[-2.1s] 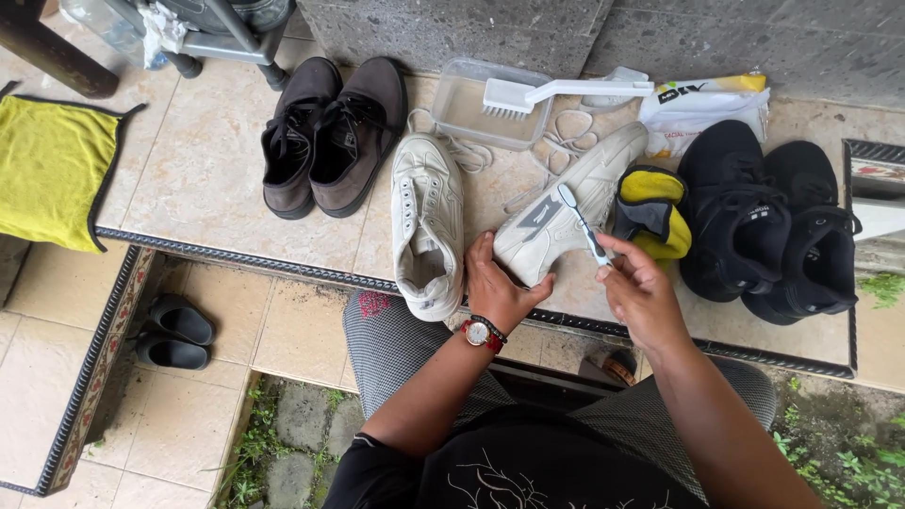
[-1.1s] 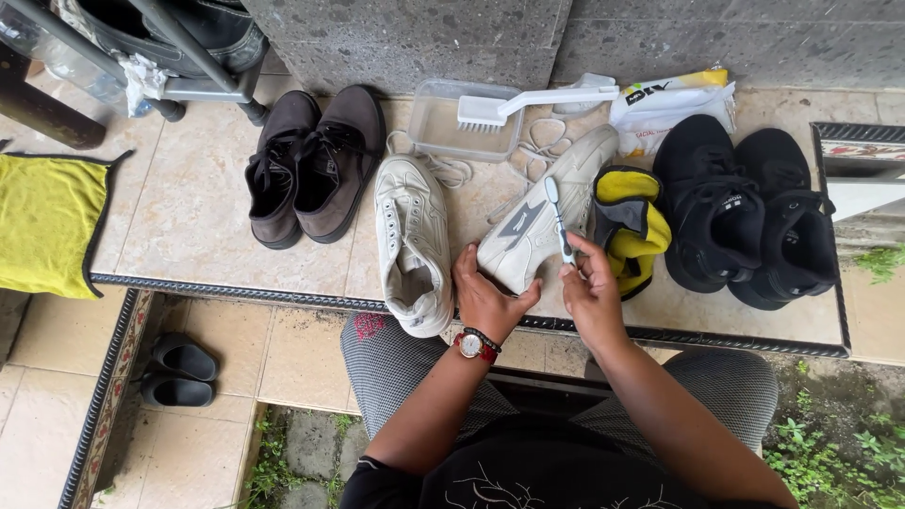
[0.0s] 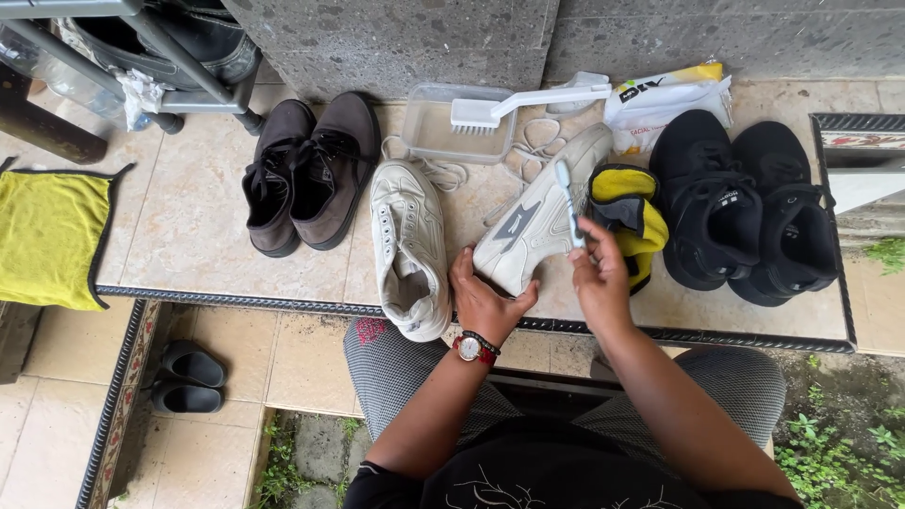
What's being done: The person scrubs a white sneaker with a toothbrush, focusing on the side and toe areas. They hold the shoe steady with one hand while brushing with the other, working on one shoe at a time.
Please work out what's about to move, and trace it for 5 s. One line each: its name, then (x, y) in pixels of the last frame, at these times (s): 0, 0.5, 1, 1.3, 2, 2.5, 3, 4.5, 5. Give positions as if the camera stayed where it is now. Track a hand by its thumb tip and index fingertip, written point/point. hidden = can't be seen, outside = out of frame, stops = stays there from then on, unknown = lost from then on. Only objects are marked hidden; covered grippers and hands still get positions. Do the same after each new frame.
blue and white toothbrush: (570, 205) (567, 209) (603, 181) (605, 180) (614, 170) (609, 172) (620, 171) (632, 142) (641, 139)
right hand: (579, 255)/(580, 219) (578, 255)/(581, 220) (606, 217)/(611, 186) (604, 209)/(614, 180) (614, 192)/(623, 169) (609, 193)/(617, 170) (619, 192)/(626, 172) (659, 163)/(648, 140) (667, 155)/(653, 134)

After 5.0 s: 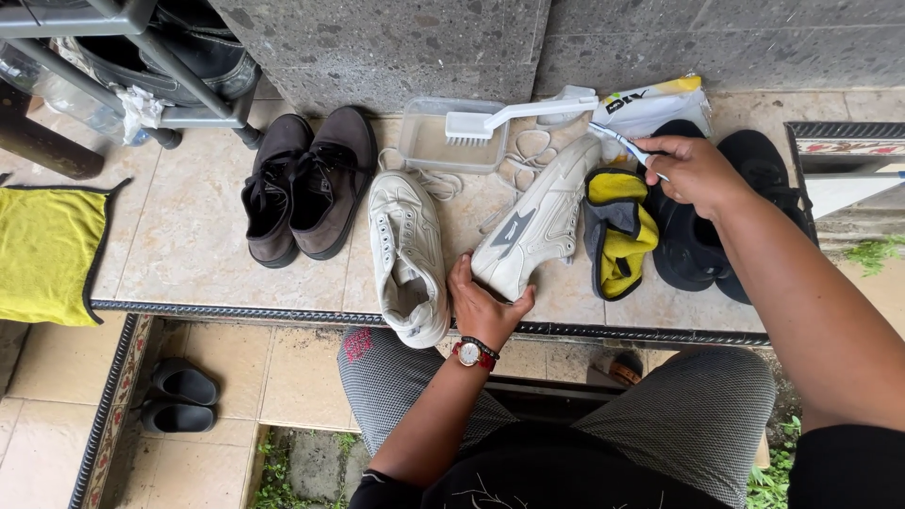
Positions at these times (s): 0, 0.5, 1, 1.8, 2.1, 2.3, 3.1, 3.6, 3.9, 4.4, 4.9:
blue and white toothbrush: (628, 147) (627, 147) (627, 149) (629, 153) (626, 154) (627, 162) (626, 166) (621, 166) (628, 164) (621, 165) (613, 164)
right hand: (652, 162)/(639, 142) (649, 162)/(638, 146) (646, 162)/(637, 147) (647, 166)/(641, 150) (642, 167)/(635, 150) (640, 173)/(634, 158) (637, 184)/(633, 169) (634, 184)/(631, 167) (638, 181)/(636, 164) (632, 184)/(632, 166) (624, 192)/(625, 168)

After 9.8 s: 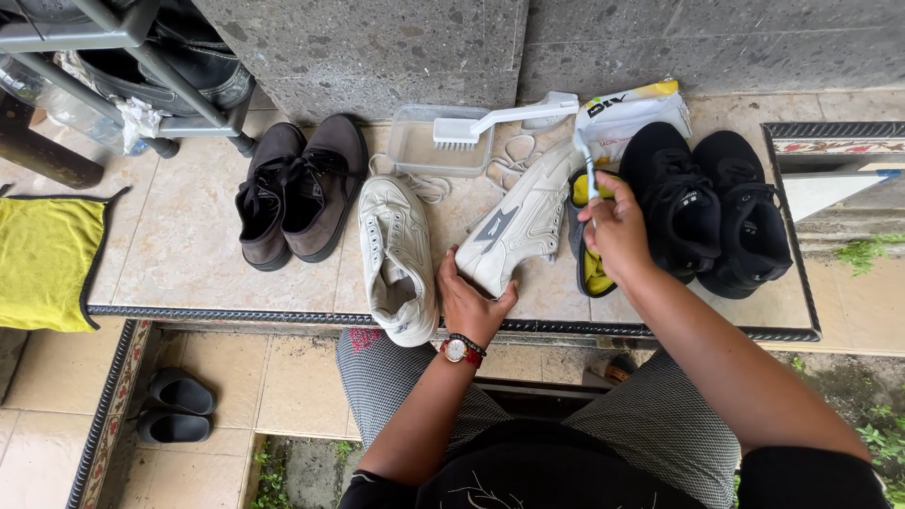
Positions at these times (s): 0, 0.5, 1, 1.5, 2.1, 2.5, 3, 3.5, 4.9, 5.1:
blue and white toothbrush: (590, 174) (597, 173) (597, 173) (596, 174) (591, 177) (579, 183) (588, 181) (573, 192) (599, 173) (613, 158)
right hand: (595, 201)/(598, 176) (604, 195)/(606, 172) (599, 192)/(606, 172) (597, 190)/(601, 173) (591, 195)/(598, 176) (580, 209)/(587, 185) (586, 203)/(593, 181) (575, 217)/(582, 191) (613, 194)/(614, 167) (624, 170)/(622, 149)

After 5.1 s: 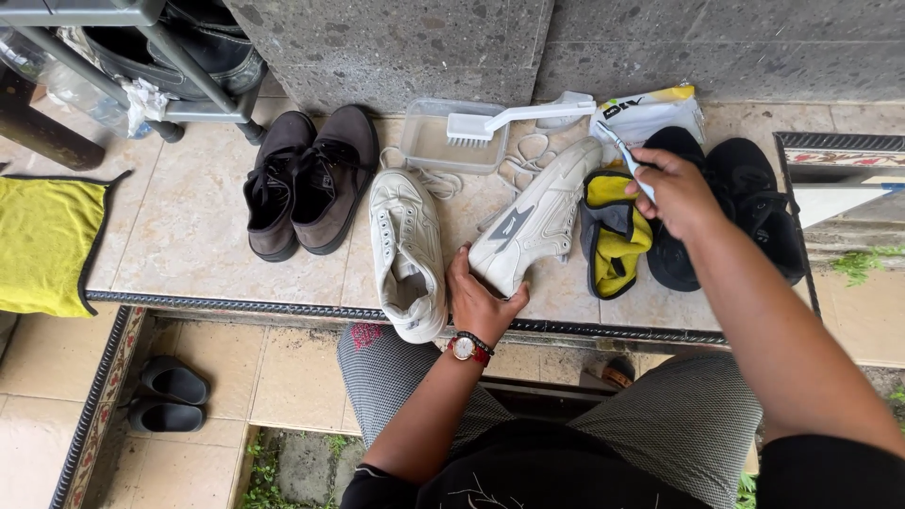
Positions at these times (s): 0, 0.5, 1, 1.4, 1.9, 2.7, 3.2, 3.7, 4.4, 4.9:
blue and white toothbrush: (628, 158) (631, 152) (621, 153) (615, 158) (640, 153) (623, 153) (594, 170) (591, 176) (601, 176) (610, 163)
right hand: (639, 172)/(637, 150) (649, 161)/(637, 146) (648, 171)/(633, 152) (643, 180)/(626, 158) (653, 157)/(637, 149) (643, 168)/(631, 150) (622, 193)/(605, 168) (616, 210)/(600, 179) (619, 210)/(608, 182) (625, 196)/(620, 168)

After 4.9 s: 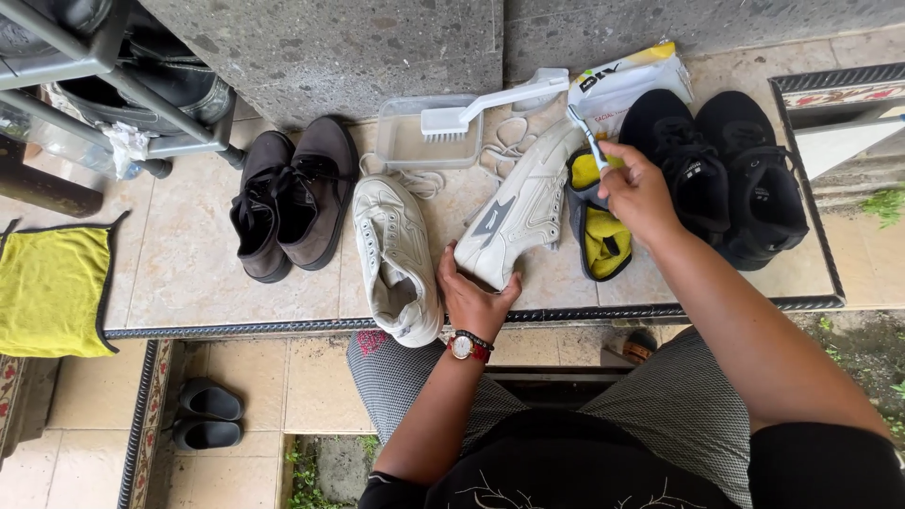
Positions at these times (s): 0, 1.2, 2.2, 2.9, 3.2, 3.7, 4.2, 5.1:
blue and white toothbrush: (590, 140) (557, 183) (555, 176) (551, 182) (531, 213) (533, 208) (526, 216) (535, 213)
right hand: (609, 173)/(601, 144) (580, 219)/(567, 191) (576, 212)/(566, 182) (573, 220)/(563, 188) (562, 248)/(548, 219) (561, 241)/(549, 212) (554, 248)/(540, 218) (556, 247)/(548, 217)

